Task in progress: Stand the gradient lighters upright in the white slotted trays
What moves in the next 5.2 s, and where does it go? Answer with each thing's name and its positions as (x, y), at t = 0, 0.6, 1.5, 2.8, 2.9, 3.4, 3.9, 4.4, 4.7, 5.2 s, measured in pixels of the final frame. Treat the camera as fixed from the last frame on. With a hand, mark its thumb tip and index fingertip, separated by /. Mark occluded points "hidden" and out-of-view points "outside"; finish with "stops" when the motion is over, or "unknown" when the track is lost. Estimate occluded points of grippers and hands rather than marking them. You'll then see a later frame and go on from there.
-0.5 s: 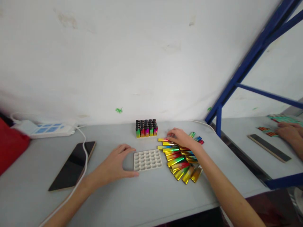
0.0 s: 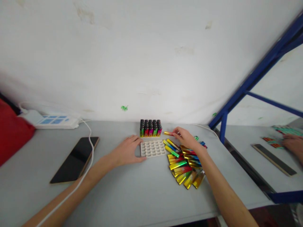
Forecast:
red-gold lighter: (170, 134) (164, 137) (167, 141) (146, 141) stops
silver-gold lighter: (173, 144) (173, 144) (173, 144) (173, 144) (169, 142) (174, 135) (166, 140) (164, 139) (163, 139) (152, 144)
right hand: (171, 134)/(173, 135) (167, 128)/(166, 132) (161, 138)/(165, 147) (152, 145)/(152, 142) (163, 141)/(162, 140) (172, 136)/(172, 136) (165, 132)/(165, 140) (159, 138)/(165, 148) (157, 137)/(160, 146) (152, 142)/(153, 148)

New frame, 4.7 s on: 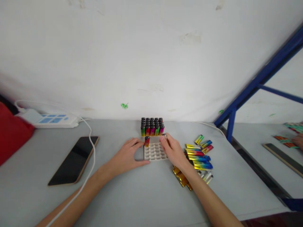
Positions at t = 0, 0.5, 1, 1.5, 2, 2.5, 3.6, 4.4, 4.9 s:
silver-gold lighter: (166, 138) (151, 143) (148, 144) stops
blue-gold lighter: (175, 144) (175, 144) (175, 144) (174, 141) (172, 136) (171, 138) (154, 146) (148, 146) (148, 146)
green-gold lighter: (177, 151) (177, 151) (177, 151) (177, 151) (177, 151) hidden hidden (175, 146) (174, 136)
right hand: (160, 136)/(162, 145) (154, 142)/(155, 147) (146, 146)/(149, 146) (173, 142)/(174, 141) (167, 135)/(167, 136) (164, 133)/(166, 142) (153, 144)/(157, 150) (169, 145)/(170, 144) (172, 138)/(174, 134)

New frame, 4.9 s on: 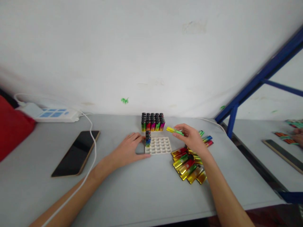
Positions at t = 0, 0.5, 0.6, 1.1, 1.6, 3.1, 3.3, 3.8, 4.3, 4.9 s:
green-gold lighter: (175, 131) (169, 134) (168, 135) (167, 140) (165, 137) (148, 144) stops
green-gold lighter: (201, 133) (201, 133) (201, 133) (201, 133) (201, 133) (201, 133) (199, 136) (192, 125) (171, 129) (172, 133)
right hand: (173, 133)/(174, 130) (166, 130)/(165, 132) (162, 132)/(162, 134) (158, 135)/(166, 146) (158, 135)/(161, 143) (174, 127)/(173, 132) (201, 129)/(205, 128) (189, 126)/(190, 119) (167, 127)/(166, 134) (165, 130)/(169, 140)

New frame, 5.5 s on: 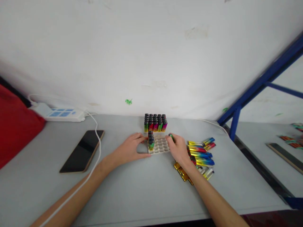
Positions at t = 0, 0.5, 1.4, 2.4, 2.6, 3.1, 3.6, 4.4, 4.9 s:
green-gold lighter: (172, 137) (161, 145) (152, 147) (148, 149) stops
blue-gold lighter: hidden hidden hidden (187, 153) (187, 153) (187, 153) (184, 149) (170, 128) (170, 136)
right hand: (166, 135)/(171, 144) (157, 139)/(164, 149) (154, 145)/(159, 150) (194, 138)/(189, 135) (189, 136)/(185, 135) (188, 152)/(185, 145) (187, 150)/(183, 145) (171, 119)/(169, 125) (161, 133)/(168, 143)

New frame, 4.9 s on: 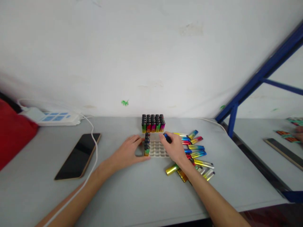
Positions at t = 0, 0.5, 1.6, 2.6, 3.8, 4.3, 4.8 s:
blue-gold lighter: (168, 138) (166, 134) (153, 138) stops
blue-gold lighter: (196, 148) (196, 148) (196, 148) (195, 139) (161, 136) (156, 141) (152, 141)
right hand: (159, 134)/(167, 144) (159, 131)/(161, 140) (152, 143)/(153, 141) (197, 138)/(196, 136) (157, 136)/(158, 142) (154, 141)/(157, 145) (165, 135)/(168, 141)

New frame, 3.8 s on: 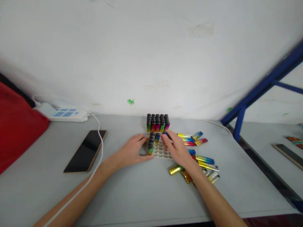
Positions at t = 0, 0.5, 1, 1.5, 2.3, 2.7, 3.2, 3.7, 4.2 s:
blue-gold lighter: (167, 136) (161, 141) (157, 140) stops
blue-gold lighter: (197, 136) (197, 136) (197, 136) (197, 132) (173, 136) (171, 136) (161, 142) (157, 143) (157, 144)
right hand: (162, 135)/(163, 142) (158, 140)/(161, 144) (170, 135)/(172, 141) (196, 132)/(196, 129) (167, 132)/(172, 142) (165, 134)/(166, 142) (157, 142)/(162, 148) (156, 144)/(162, 148) (216, 167)/(212, 164)

